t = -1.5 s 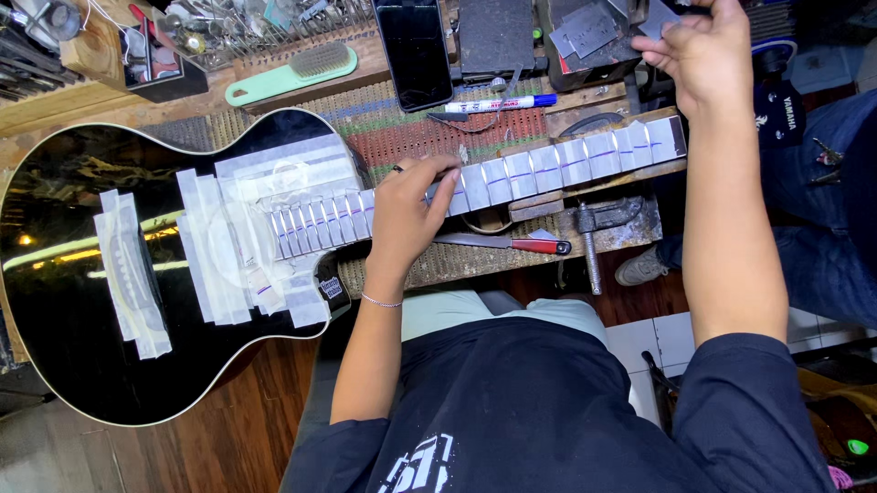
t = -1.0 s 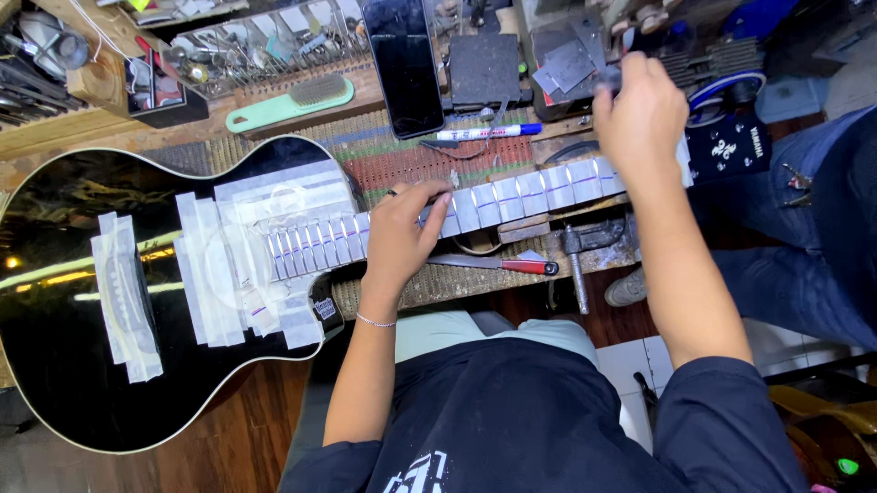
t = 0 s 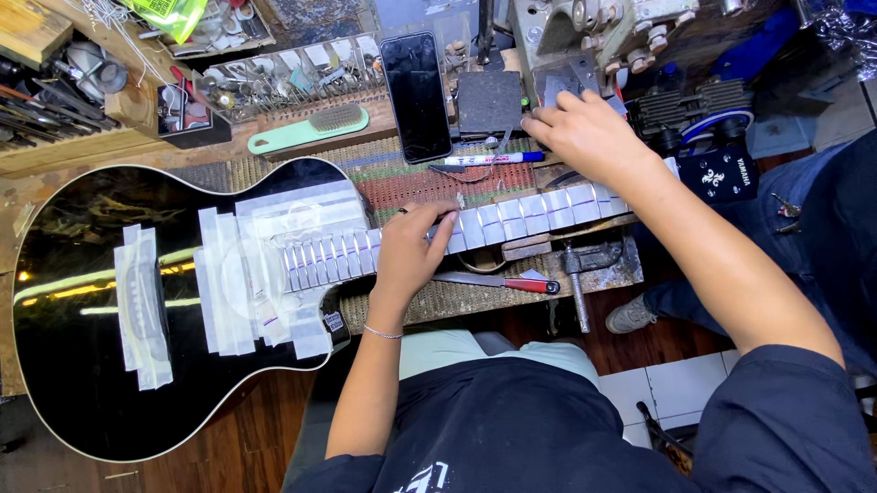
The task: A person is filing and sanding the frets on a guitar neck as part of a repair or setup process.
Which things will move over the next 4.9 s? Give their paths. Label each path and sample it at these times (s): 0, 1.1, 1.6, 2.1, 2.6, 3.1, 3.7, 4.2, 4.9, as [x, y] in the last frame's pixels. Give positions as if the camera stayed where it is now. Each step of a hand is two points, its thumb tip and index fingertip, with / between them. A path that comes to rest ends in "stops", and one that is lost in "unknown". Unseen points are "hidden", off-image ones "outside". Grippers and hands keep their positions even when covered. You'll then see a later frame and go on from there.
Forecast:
flat metal fret rocker plate: [555, 89] [550, 96] [548, 104] [470, 207] [451, 191] [457, 191] [450, 187] [443, 195] [415, 197]
left hand: [454, 218]/[459, 213] [453, 218]/[458, 211] [452, 217]/[457, 210] [459, 217]/[455, 186] [437, 204]/[436, 201] [446, 206]/[442, 202] [441, 203]/[436, 201] [437, 213]/[433, 209] [425, 214]/[420, 207]
right hand: [551, 135]/[534, 129] [544, 126]/[559, 84] [555, 126]/[562, 96] [484, 204]/[479, 174] [508, 213]/[495, 203] [502, 192]/[493, 164] [516, 200]/[499, 187] [380, 118]/[349, 98] [343, 146]/[333, 114]

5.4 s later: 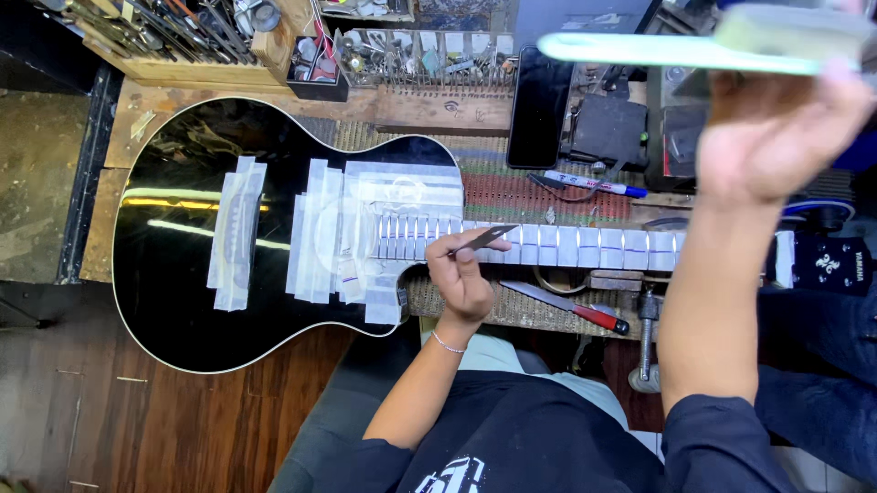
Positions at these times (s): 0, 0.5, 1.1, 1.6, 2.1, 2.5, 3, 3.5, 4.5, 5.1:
mint green brush: [699, 49] [472, 358] [401, 263] [502, 253] [675, 215] [651, 261] [772, 209] [567, 179] [582, 201] [582, 201]
flat metal fret rocker plate: [484, 238] [370, 269] [340, 271] [399, 253] [436, 248] [458, 240] [476, 242] [539, 219] [585, 220] [588, 220]
left hand: [465, 253]/[468, 243] [352, 288]/[363, 275] [323, 290]/[333, 280] [378, 267]/[388, 257] [414, 260]/[421, 251] [446, 250]/[449, 247] [460, 251]/[461, 247] [520, 224]/[521, 222] [561, 218]/[571, 216] [562, 219]/[574, 219]
right hand: [827, 65]/outside [476, 404]/[463, 347] [419, 307]/[402, 271] [511, 305]/[508, 258] [653, 260]/[678, 218] [640, 313]/[661, 260] [746, 252]/[782, 208] [590, 194]/[576, 160] [612, 222]/[606, 217] [613, 222]/[610, 223]

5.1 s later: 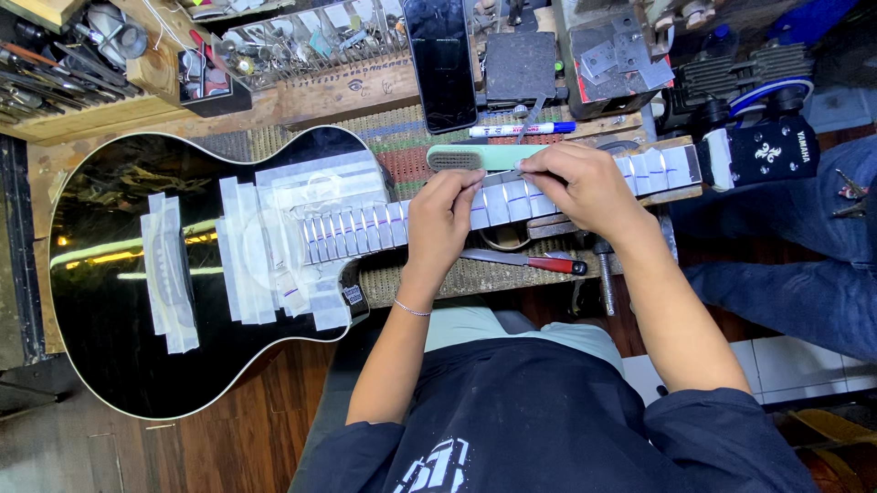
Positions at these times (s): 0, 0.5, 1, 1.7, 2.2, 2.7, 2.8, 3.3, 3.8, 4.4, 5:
left hand: [476, 183]/[486, 179] [476, 184]/[486, 182] [475, 184]/[485, 181] [472, 187]/[479, 186] [471, 187]/[477, 189] [472, 187]/[476, 190] [470, 188]/[476, 190] [475, 199]/[480, 202] stops
right hand: [527, 172]/[524, 174] [527, 172]/[524, 176] [527, 170]/[522, 176] [536, 171]/[534, 174] [537, 171]/[536, 176] [536, 171]/[536, 175] [537, 170]/[535, 177] [540, 182]/[536, 182] stops

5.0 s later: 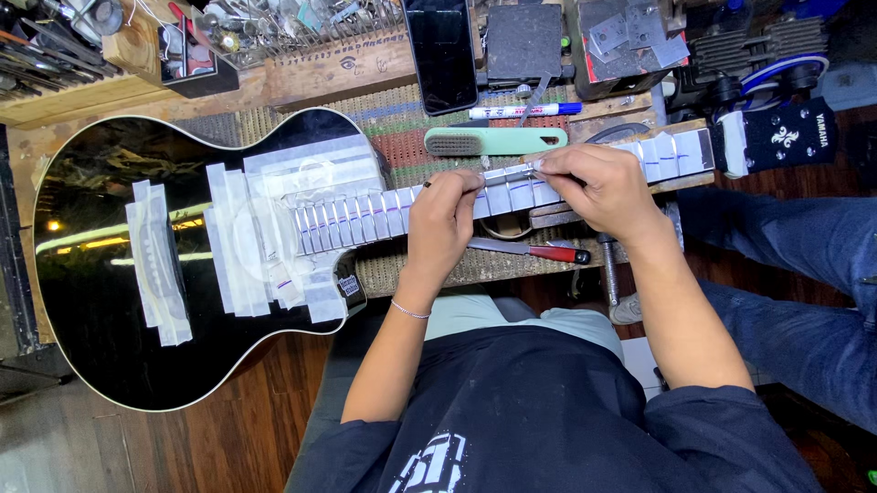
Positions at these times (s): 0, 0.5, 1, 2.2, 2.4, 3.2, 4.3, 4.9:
flat metal fret rocker plate: [508, 174] [511, 184] [512, 185] [514, 193] [514, 193] [514, 192] [515, 202] [515, 202]
left hand: [473, 184]/[480, 191] [477, 189]/[482, 192] [478, 194]/[484, 199] [480, 204]/[484, 209] [480, 204]/[483, 208] [479, 201]/[485, 205] [483, 209]/[488, 212] [485, 209]/[490, 212]
right hand: [545, 169]/[543, 173] [545, 174]/[542, 176] [545, 177]/[543, 181] [547, 184]/[545, 188] [547, 185]/[545, 188] [547, 186]/[545, 189] [550, 191]/[548, 195] [549, 193]/[547, 197]

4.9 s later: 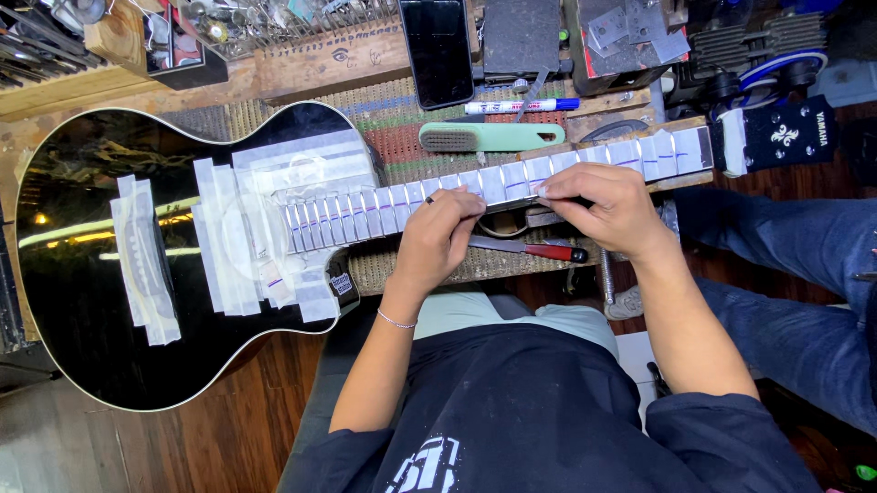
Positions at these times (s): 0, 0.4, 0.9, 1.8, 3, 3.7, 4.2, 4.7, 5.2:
flat metal fret rocker plate: [511, 204] [511, 203] [512, 207] [512, 206] [504, 192] [479, 170] [480, 169] [478, 168] [483, 182]
left hand: [481, 211]/[486, 214] [481, 211]/[486, 214] [483, 215]/[487, 220] [482, 216]/[486, 220] [468, 203]/[476, 199] [448, 177]/[454, 175] [446, 176]/[454, 172] [446, 175]/[453, 174] [451, 191]/[458, 188]
right hand: [546, 195]/[544, 199] [546, 195]/[545, 198] [547, 197]/[547, 201] [546, 199]/[547, 203] [539, 181]/[535, 181] [513, 159]/[506, 163] [513, 159]/[508, 165] [513, 160]/[509, 164] [517, 172]/[513, 177]

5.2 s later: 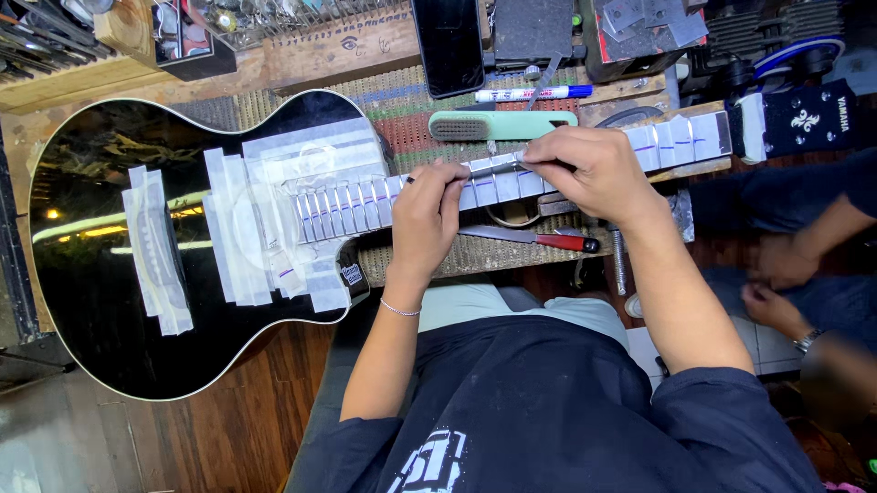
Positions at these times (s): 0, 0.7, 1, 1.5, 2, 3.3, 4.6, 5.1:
flat metal fret rocker plate: [495, 168] [494, 165] [494, 167] [497, 185] [495, 184] [499, 195] stops
left hand: [461, 178]/[469, 174] [461, 178]/[469, 175] [459, 179]/[468, 177] [465, 194]/[471, 195] [463, 191]/[471, 192] [466, 199]/[474, 200] stops
right hand: [529, 158]/[525, 163] [529, 158]/[526, 165] [528, 158]/[525, 166] [531, 174]/[527, 179] [531, 175]/[527, 180] [532, 186]/[529, 191] stops

